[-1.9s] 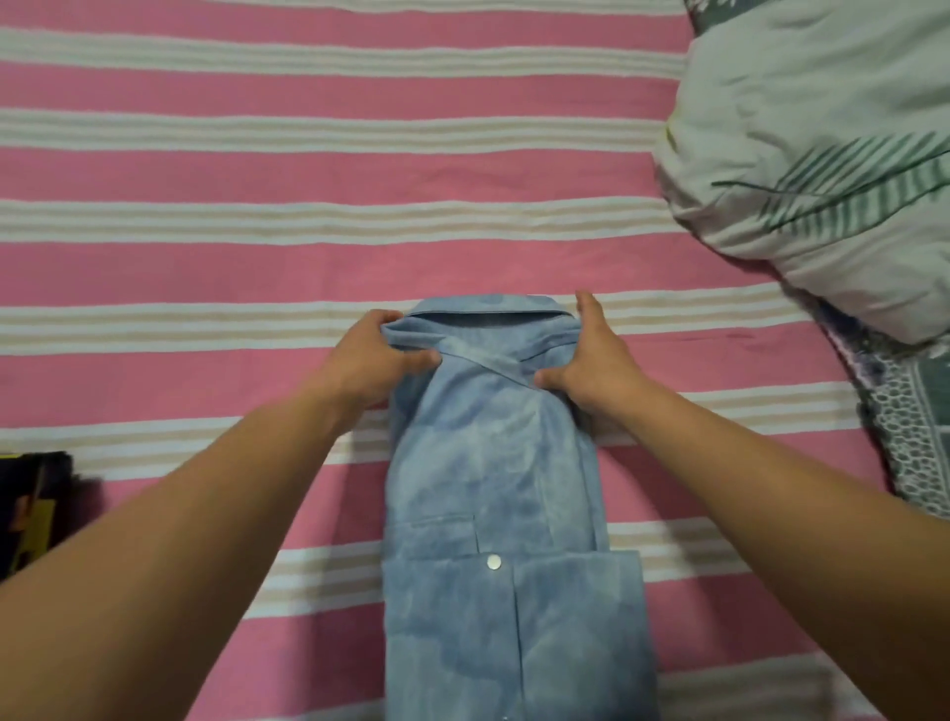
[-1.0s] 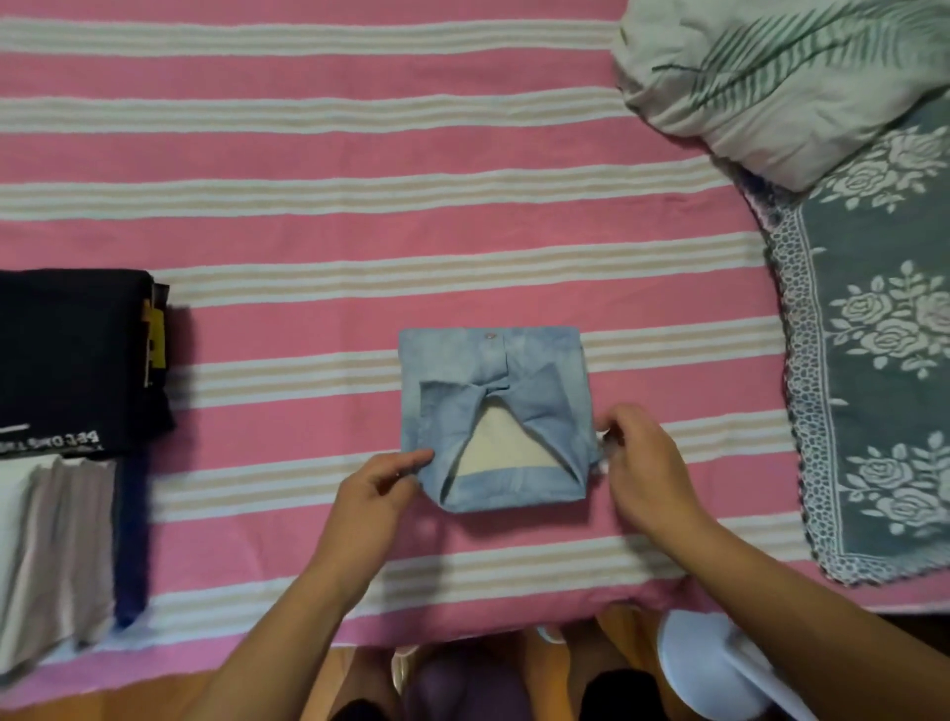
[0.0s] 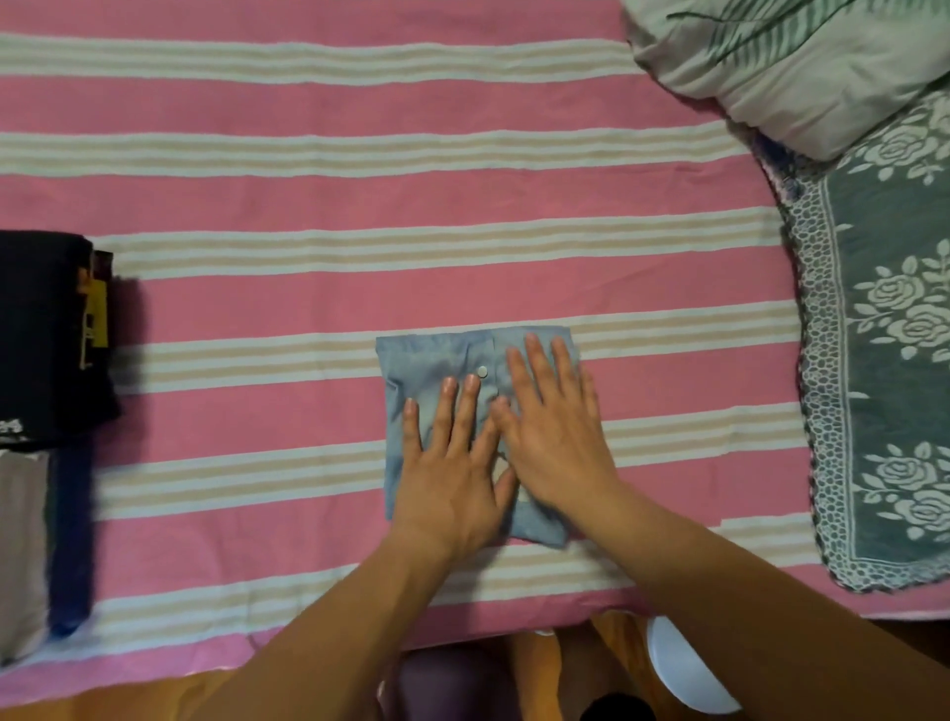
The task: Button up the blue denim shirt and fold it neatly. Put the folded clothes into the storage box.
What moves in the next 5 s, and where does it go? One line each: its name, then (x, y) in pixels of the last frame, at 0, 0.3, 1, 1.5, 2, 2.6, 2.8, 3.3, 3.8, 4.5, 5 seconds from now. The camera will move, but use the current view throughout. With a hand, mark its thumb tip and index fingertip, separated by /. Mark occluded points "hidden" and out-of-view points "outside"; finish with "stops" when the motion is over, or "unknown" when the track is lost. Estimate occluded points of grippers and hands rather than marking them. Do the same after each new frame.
light blue denim shirt: (479, 431) (479, 431) (484, 436) (221, 554) (212, 565) stops
left hand: (511, 464)/(492, 396) (484, 410)/(464, 350) (401, 405)/(383, 391) (102, 563)/(110, 524) outside unknown
right hand: (496, 397)/(511, 342) (509, 403)/(521, 348) (548, 413)/(559, 360) (301, 532)/(308, 462) (288, 547)/(312, 467) unknown

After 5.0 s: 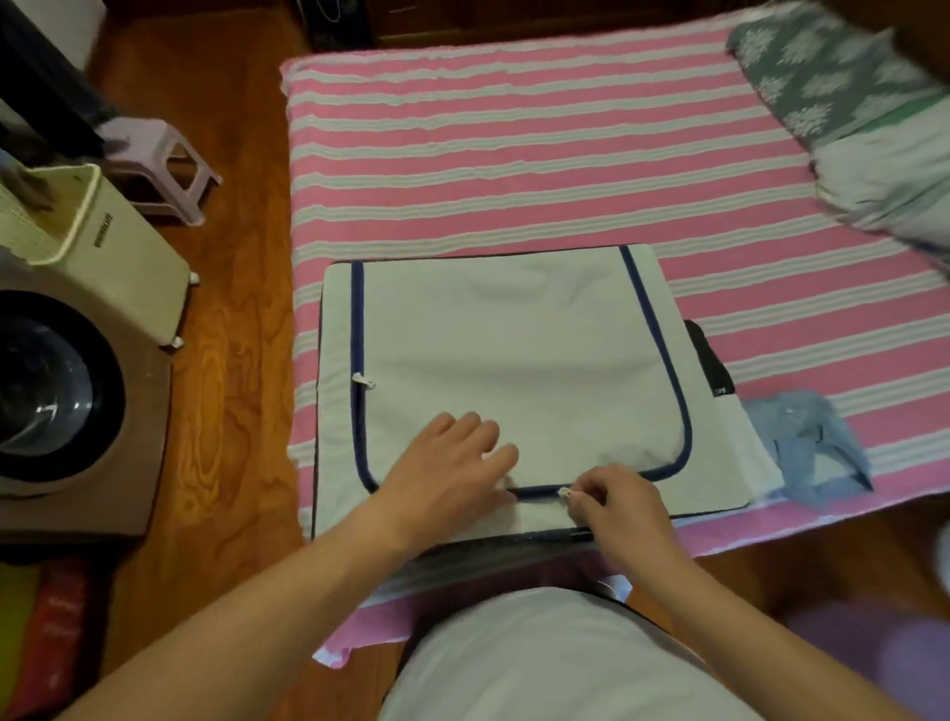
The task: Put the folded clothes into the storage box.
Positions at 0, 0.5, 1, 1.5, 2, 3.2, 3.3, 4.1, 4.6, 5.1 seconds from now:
stack of folded white and beige clothes: (747, 446) (747, 446) (747, 446) (747, 446) (747, 446) (747, 446) (747, 446) (747, 446) (747, 446) (701, 451)
navy fabric storage box with pale zip lid: (512, 379) (497, 391) (489, 397) (508, 376) (504, 384) (516, 405) (513, 409) (446, 412) stops
left hand: (500, 483)/(495, 455) (477, 496)/(502, 499) (527, 469)/(526, 475) (500, 378)/(500, 371) (355, 327)/(353, 333) (368, 242)/(362, 239) (374, 239)/(359, 233) (715, 339)/(744, 337) (791, 475)/(741, 454) (704, 457)/(671, 428)
right hand: (568, 491)/(569, 507) (710, 454)/(714, 468) (652, 246)/(650, 252) (537, 394)/(523, 395) (564, 385)/(544, 373) (625, 253)/(634, 251) (604, 247)/(611, 252) (848, 416)/(837, 426) (812, 461)/(802, 458) (729, 462)/(733, 422)

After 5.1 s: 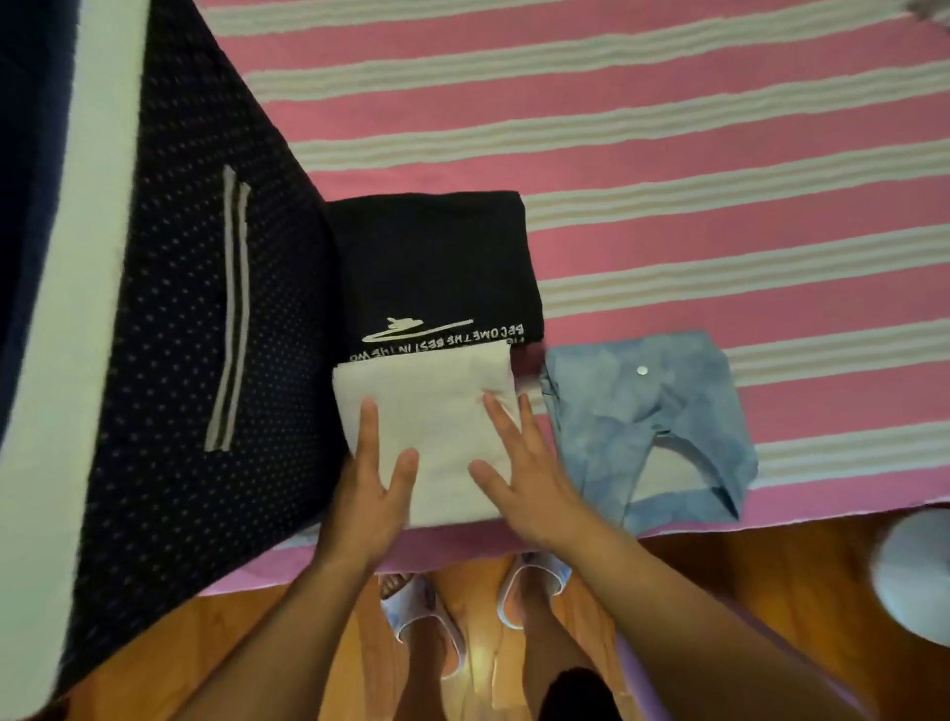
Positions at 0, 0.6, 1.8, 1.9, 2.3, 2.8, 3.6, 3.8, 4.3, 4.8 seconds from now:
stack of folded white and beige clothes: (430, 434) (426, 427) (436, 511) (439, 514) (446, 511) (467, 514) (432, 509) (438, 508) (426, 497) (427, 498)
left hand: (412, 451)/(366, 395) (403, 448)/(363, 399) (417, 522)/(348, 469) (412, 527)/(347, 474) (420, 531)/(360, 484) (452, 559)/(379, 514) (367, 530)/(326, 480) (398, 560)/(398, 518) (370, 529)/(378, 483) (380, 534)/(391, 497)
right hand: (468, 459)/(486, 392) (451, 466)/(469, 392) (494, 531)/(513, 465) (488, 532)/(514, 467) (492, 541)/(526, 466) (519, 523)/(550, 457) (503, 529)/(537, 470) (506, 531)/(530, 482) (493, 552)/(527, 489) (466, 549)/(470, 510)

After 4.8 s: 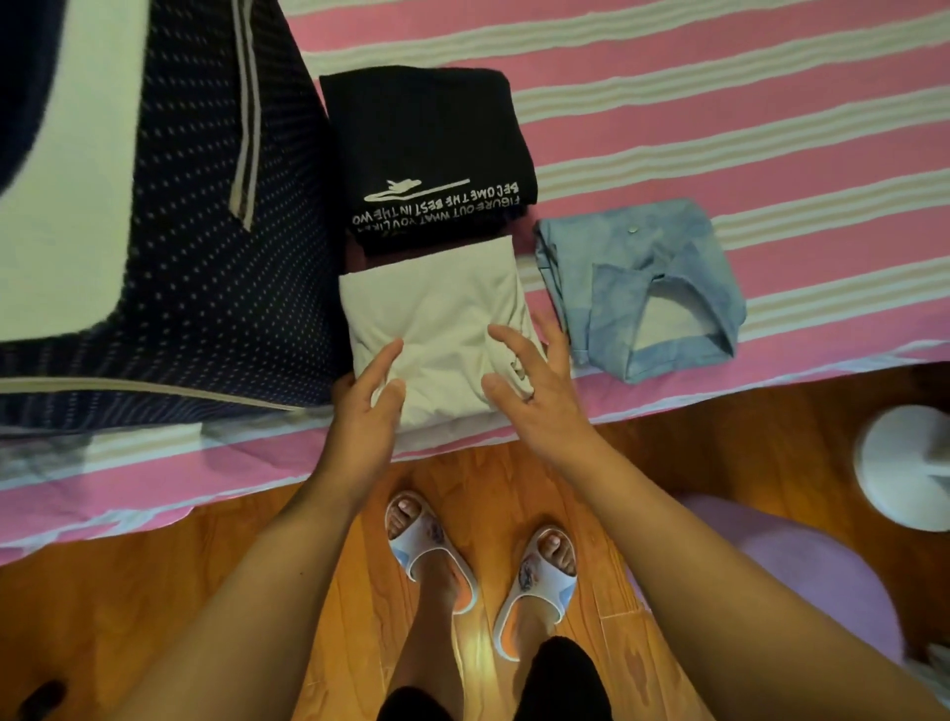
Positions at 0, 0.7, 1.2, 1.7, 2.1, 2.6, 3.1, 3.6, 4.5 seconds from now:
stack of folded white and beige clothes: (439, 334) (478, 236) hidden outside outside (34, 248) outside stops
folded royal blue T-shirt: (443, 287) (443, 287) (443, 287) (443, 287) (443, 287) (443, 287) (443, 287) (443, 287) (448, 328)
left hand: (396, 375)/(405, 336) (381, 276)/(387, 196) unknown
right hand: (481, 376)/(483, 334) (608, 274)/(606, 206) unknown

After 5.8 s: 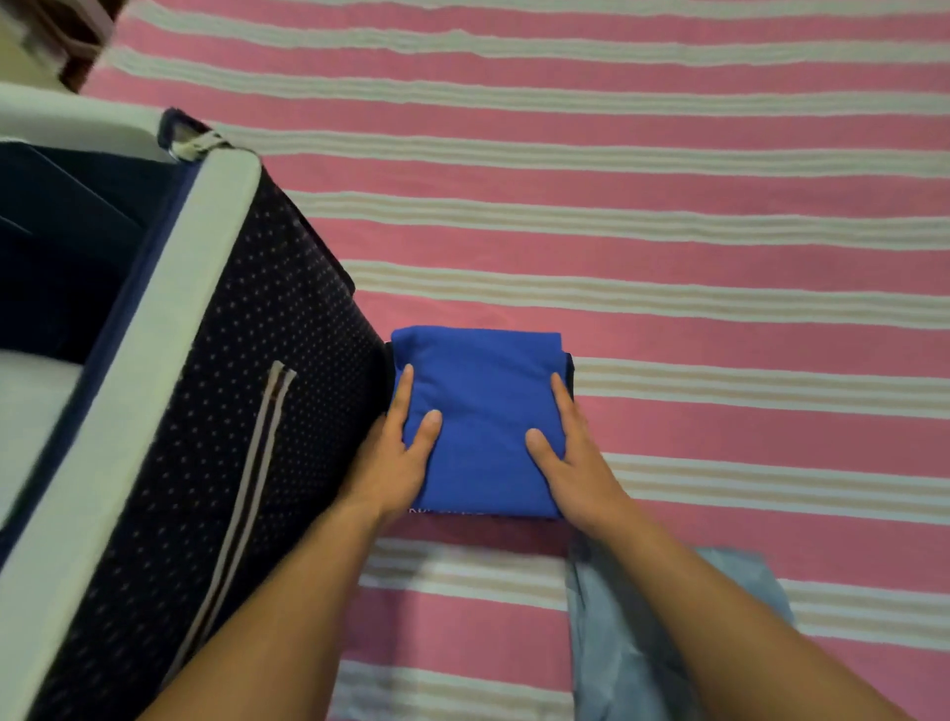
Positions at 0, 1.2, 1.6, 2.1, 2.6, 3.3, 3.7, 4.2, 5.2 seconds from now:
light blue denim shirt: (653, 632) (653, 632) (653, 632) (653, 632) (653, 632) (653, 632) (653, 632) (653, 632) (682, 674)
folded royal blue T-shirt: (482, 421) (692, 616) hidden outside (36, 458) (42, 479) stops
folded stack with black printed T-shirt: (487, 505) outside hidden outside (101, 573) hidden hidden hidden hidden
left hand: (435, 411)/(407, 362) (529, 596)/(506, 438) unknown
right hand: (523, 427)/(552, 368) (780, 590)/(801, 451) unknown

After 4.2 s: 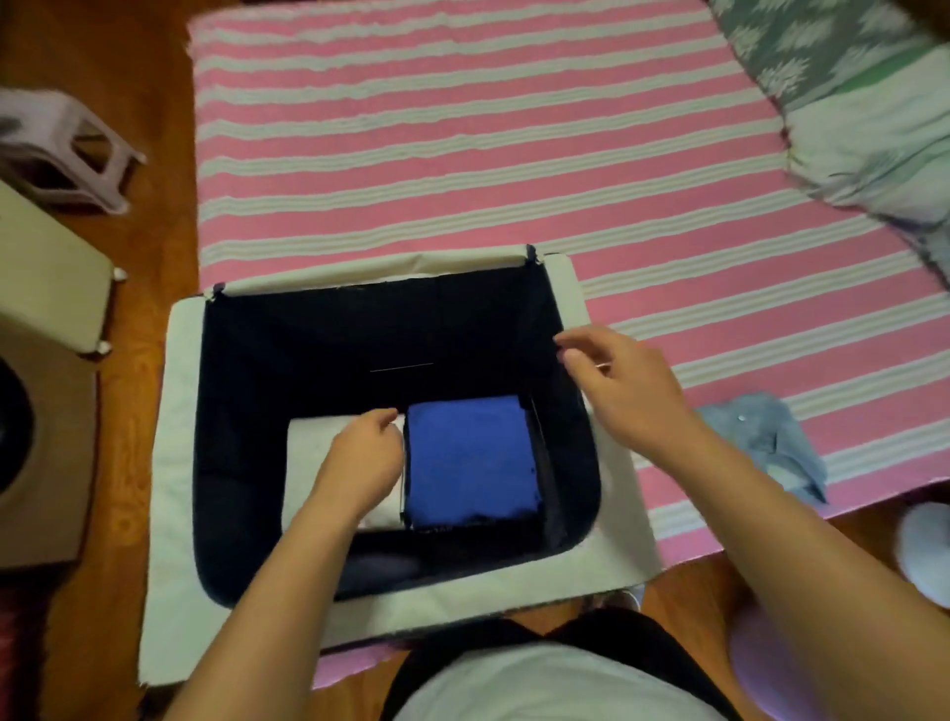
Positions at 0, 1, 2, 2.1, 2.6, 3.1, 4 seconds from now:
light blue denim shirt: (764, 439) (758, 454) (642, 494) (500, 488) (397, 482) (396, 459) (396, 459)
left hand: (390, 426)/(396, 408) (745, 456)/(717, 428) (542, 482)/(518, 413) (408, 484)/(392, 421) (343, 499)/(342, 432) (406, 456)/(397, 410) (208, 225)/(208, 246)
right hand: (569, 352)/(552, 339) (777, 448)/(770, 415) (687, 437)/(681, 367) (556, 447)/(551, 383) (437, 473)/(445, 423) (400, 459)/(410, 414) (494, 190)/(502, 200)

